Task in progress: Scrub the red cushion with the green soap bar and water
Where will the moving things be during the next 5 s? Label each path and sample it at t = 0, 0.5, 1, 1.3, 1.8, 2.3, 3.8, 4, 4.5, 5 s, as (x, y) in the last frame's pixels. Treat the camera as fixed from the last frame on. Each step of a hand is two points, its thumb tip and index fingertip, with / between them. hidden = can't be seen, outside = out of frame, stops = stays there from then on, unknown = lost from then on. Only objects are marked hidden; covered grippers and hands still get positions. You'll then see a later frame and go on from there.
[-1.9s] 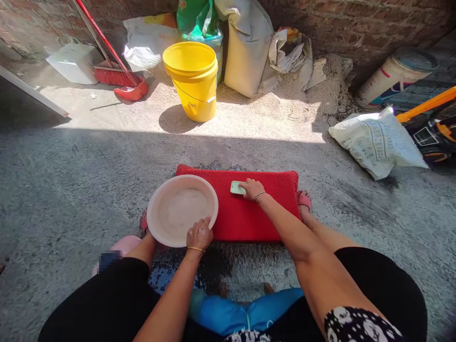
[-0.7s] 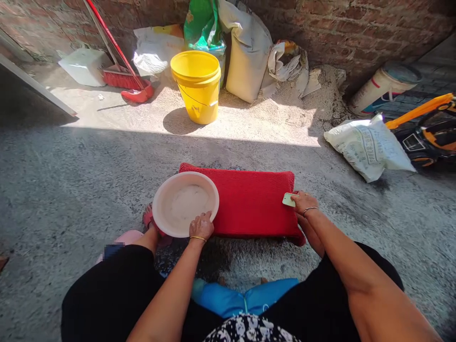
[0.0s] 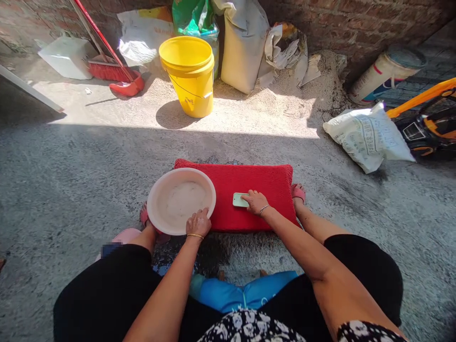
pale green scrub brush: (242, 200) (272, 202) (251, 208) (294, 206) (232, 219) hidden (270, 231) (284, 216) (213, 169) (300, 179)
right hand: (248, 207)/(242, 199) (278, 208)/(274, 201) (258, 215)/(252, 206) (293, 210)/(292, 206) (239, 225)/(233, 216) unknown

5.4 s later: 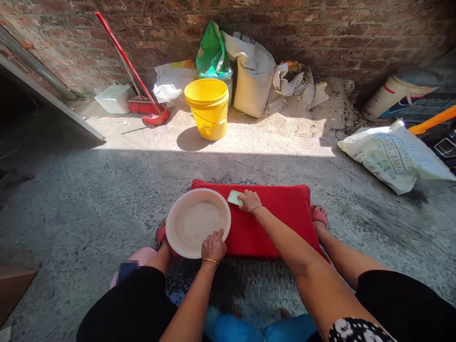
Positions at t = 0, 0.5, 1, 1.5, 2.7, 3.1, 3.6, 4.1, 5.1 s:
pale green scrub brush: (237, 199) (302, 202) (252, 200) (291, 206) (322, 214) (275, 207) (271, 216) (291, 213) (293, 223)
right hand: (240, 206)/(240, 199) (305, 209)/(304, 203) (257, 207)/(255, 200) (296, 214)/(293, 206) (323, 221)/(322, 215) (281, 215)/(277, 208) (280, 225)/(273, 215) (296, 222)/(293, 214) (301, 233)/(296, 223)

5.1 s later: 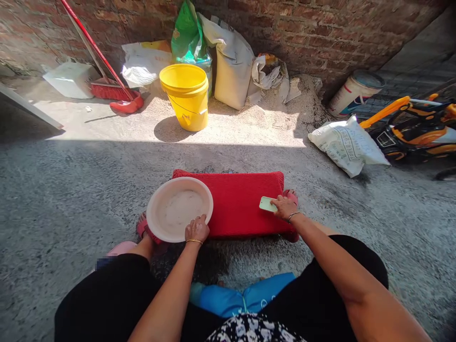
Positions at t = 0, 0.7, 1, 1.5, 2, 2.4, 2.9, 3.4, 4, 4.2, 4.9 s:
pale green scrub brush: (269, 204) (292, 211) (269, 208) (240, 220) (286, 211) (218, 233) (300, 221) (217, 244) (273, 223) (244, 209) (283, 192)
right hand: (275, 212)/(272, 204) (294, 215)/(292, 210) (275, 215)/(272, 209) (248, 226)/(243, 218) (290, 218)/(288, 212) (226, 240)/(223, 232) (299, 225)/(298, 223) (226, 243)/(223, 242) (281, 230)/(274, 222) (250, 216)/(246, 208) (284, 196)/(283, 193)

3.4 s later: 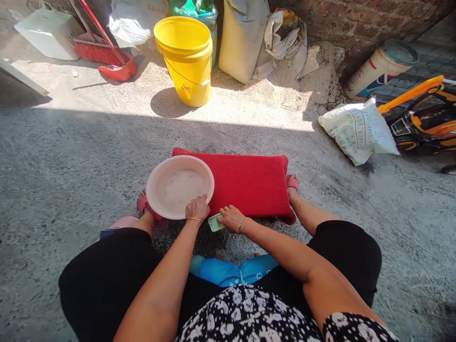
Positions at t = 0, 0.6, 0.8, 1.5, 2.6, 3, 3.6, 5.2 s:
pale green scrub brush: (217, 222) (272, 206) (244, 191) (286, 177) (271, 157) (236, 159) (255, 162) (255, 170)
right hand: (225, 222)/(223, 221) (280, 213)/(274, 205) (250, 198)/(246, 191) (286, 181)/(285, 178) (269, 162)/(272, 159) (238, 165)/(239, 159) (258, 169)/(257, 163) (258, 177)/(257, 170)

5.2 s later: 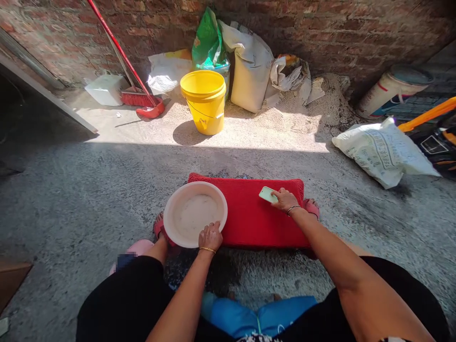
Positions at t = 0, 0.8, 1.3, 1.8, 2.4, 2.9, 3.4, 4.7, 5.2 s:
pale green scrub brush: (269, 196) (229, 191) (250, 189) (273, 203) (303, 220) (229, 236) (303, 230) (261, 206) (248, 209)
left hand: (216, 232)/(219, 224) (210, 240)/(214, 234) (212, 239)/(214, 229) (214, 239)/(215, 230) (214, 240)/(214, 234) (183, 222)/(185, 215) (197, 216)/(199, 209) (168, 212)/(163, 207) unknown
right hand: (273, 204)/(271, 196) (232, 198)/(231, 190) (254, 197)/(252, 189) unknown

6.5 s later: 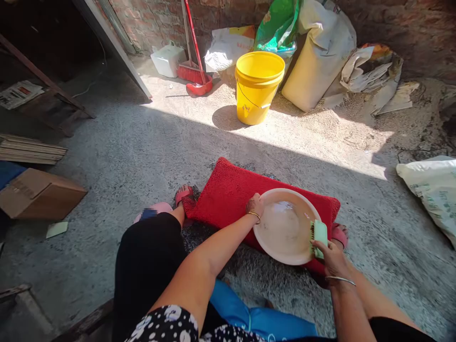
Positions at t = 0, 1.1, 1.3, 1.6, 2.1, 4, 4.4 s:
pale green scrub brush: (320, 238) (214, 217) (216, 215) (219, 216) (239, 190) (230, 177) (215, 178)
left hand: (263, 197)/(262, 200) (214, 212)/(217, 207) (217, 215)/(217, 207) (218, 226)/(222, 204) (239, 197)/(240, 188) (234, 184)/(226, 171) (206, 193)/(203, 185)
right hand: (310, 239)/(314, 240) (278, 217)/(281, 223) (261, 202)/(262, 207) (246, 190)/(246, 189) (292, 241)/(286, 237) (227, 178)/(233, 176) (217, 185)/(216, 176)

